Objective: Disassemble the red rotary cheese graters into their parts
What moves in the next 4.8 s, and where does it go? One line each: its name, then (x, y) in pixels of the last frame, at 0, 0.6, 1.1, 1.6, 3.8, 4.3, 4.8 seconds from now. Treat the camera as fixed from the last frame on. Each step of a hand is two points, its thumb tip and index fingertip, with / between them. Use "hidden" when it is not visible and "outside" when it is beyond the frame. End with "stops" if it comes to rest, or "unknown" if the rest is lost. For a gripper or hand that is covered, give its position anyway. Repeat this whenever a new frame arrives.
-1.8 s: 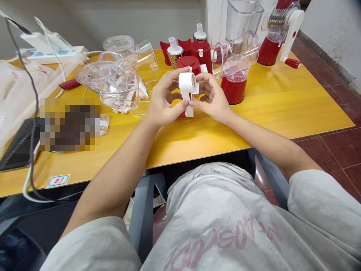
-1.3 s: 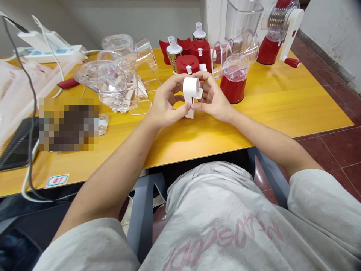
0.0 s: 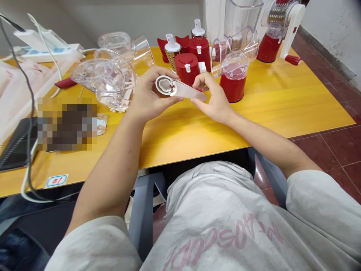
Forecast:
white crank handle with red grip: (178, 89) (180, 88) (181, 90) (185, 95) (178, 124) (174, 119) (171, 119)
left hand: (181, 105)/(173, 77) (182, 103)/(177, 77) (184, 106)/(182, 80) (193, 113)/(185, 87) (189, 106)/(188, 114) (187, 104)/(188, 110) (188, 106)/(190, 113)
right hand: (186, 99)/(193, 88) (188, 98)/(195, 91) (184, 100)/(192, 91) (183, 102)/(195, 95) (186, 115)/(184, 111) (188, 112)/(180, 105) (189, 115)/(174, 105)

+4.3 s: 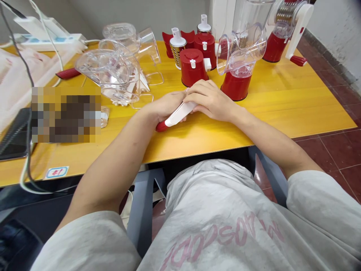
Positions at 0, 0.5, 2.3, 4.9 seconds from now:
white crank handle with red grip: (178, 115) (174, 114) (84, 49) hidden
clear plastic grater housing: (107, 71) (107, 71) (107, 71) (123, 76)
left hand: (190, 100)/(192, 107) (191, 102)/(194, 109) (69, 25)/(72, 41) (92, 78)/(91, 63)
right hand: (192, 109)/(183, 101) (193, 112)/(178, 101) (193, 102)/(184, 88) (179, 147)/(180, 150)

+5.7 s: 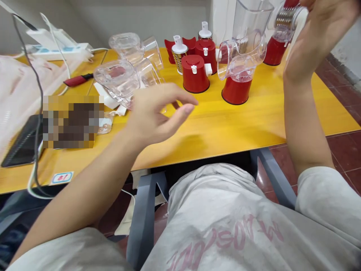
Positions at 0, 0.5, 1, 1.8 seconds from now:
clear plastic grater housing: (245, 44) (241, 47) (213, 58) (208, 60)
red grater base: (236, 90) (234, 95) (216, 113) (212, 112)
left hand: (189, 103)/(187, 106) (233, 124)/(223, 86) (224, 111)/(211, 87) (218, 116)/(210, 91)

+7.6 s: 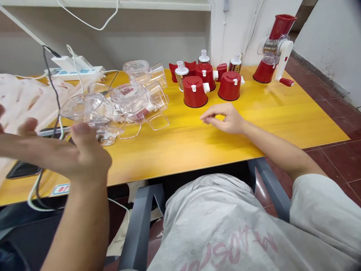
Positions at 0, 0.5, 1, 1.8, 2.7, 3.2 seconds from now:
rotary grater body with steel drum and red base: (269, 60) (269, 60) (268, 69) (265, 88) (188, 128) (187, 128)
white crank handle with red grip: (283, 60) (286, 52) (287, 65) (289, 91) (221, 117) (219, 116)
red food pusher: (281, 27) (281, 27) (278, 38) (272, 61) (167, 86) (169, 87)
right hand: (205, 117)/(200, 117) (271, 71)/(286, 65) unknown

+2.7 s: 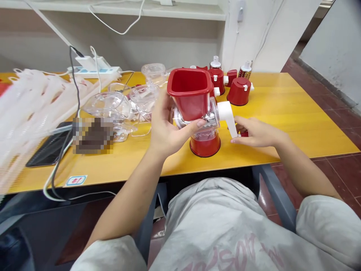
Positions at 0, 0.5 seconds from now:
right hand: (231, 141)/(229, 130) (234, 125)/(228, 108)

